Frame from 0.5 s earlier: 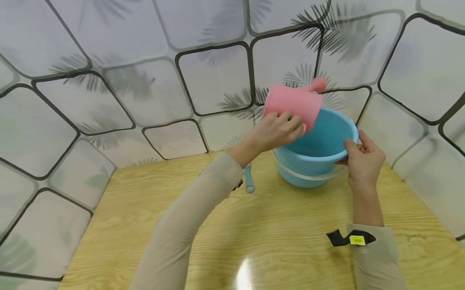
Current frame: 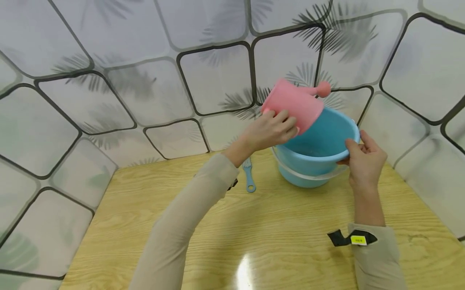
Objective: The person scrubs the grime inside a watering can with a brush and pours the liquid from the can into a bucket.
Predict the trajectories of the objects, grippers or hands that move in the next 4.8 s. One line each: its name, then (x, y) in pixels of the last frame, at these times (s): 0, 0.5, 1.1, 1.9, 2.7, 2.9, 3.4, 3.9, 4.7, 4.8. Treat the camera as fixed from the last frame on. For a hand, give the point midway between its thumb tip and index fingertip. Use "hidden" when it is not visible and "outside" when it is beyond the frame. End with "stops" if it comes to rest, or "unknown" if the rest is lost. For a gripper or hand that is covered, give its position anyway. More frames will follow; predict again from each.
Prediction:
pink watering can: (294, 107) (299, 105) (296, 103) (277, 112) (275, 112) (273, 112) (266, 115) (247, 124) (227, 151) (222, 157)
left hand: (290, 127) (299, 129) (292, 124) (279, 128) (273, 131) (271, 130) (269, 130) (251, 139) (225, 164) (219, 166)
right hand: (351, 134) (353, 134) (352, 134) (352, 134) (352, 134) (352, 134) (352, 133) (351, 134) (368, 133) (371, 133)

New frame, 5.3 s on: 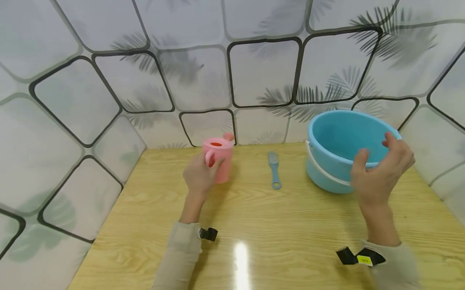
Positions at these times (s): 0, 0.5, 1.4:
pink watering can: (218, 159) (199, 161) hidden
left hand: (217, 162) (198, 165) unknown
right hand: (376, 142) (331, 158) unknown

